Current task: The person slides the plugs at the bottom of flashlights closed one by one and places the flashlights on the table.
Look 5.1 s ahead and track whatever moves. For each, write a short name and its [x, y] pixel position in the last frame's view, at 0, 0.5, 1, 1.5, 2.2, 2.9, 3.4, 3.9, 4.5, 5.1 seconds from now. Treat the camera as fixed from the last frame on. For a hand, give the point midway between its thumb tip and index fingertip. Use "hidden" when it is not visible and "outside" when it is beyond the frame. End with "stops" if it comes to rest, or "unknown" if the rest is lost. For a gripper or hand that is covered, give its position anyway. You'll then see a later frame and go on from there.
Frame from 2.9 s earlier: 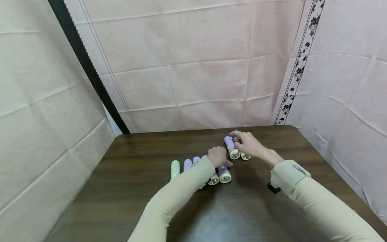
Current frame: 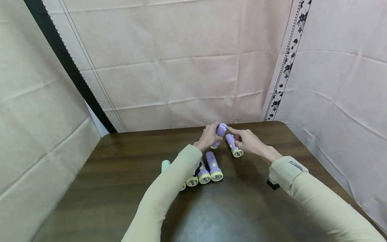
purple flashlight with yellow rim: [219, 135] [219, 136] [220, 137] [221, 137] [224, 159] [226, 170] stops
purple flashlight with yellow rim: [234, 146] [234, 146] [234, 146] [234, 146] [234, 146] [234, 146] [234, 149] [235, 144] [228, 141] [230, 140]
left hand: [221, 133] [221, 134] [223, 133] [223, 134] [225, 145] [228, 158] [234, 142] [235, 138] stops
right hand: [230, 134] [230, 133] [231, 133] [230, 132] [235, 130] [236, 134] [243, 135] [249, 136] [241, 138] [240, 138]

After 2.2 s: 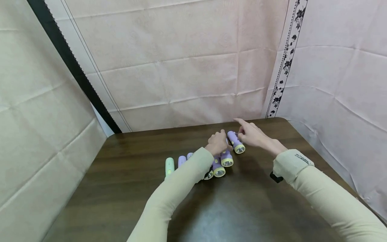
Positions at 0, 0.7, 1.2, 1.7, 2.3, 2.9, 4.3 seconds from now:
purple flashlight with yellow rim: [226, 155] [228, 165] stops
purple flashlight with yellow rim: [236, 142] [236, 142] [236, 146] [237, 141] [229, 137] [230, 137] [240, 162]
left hand: [227, 142] [229, 155] [236, 139] [237, 135] [231, 134] [234, 134] [238, 146]
right hand: [235, 126] [237, 131] [244, 131] [250, 132] [242, 134] stops

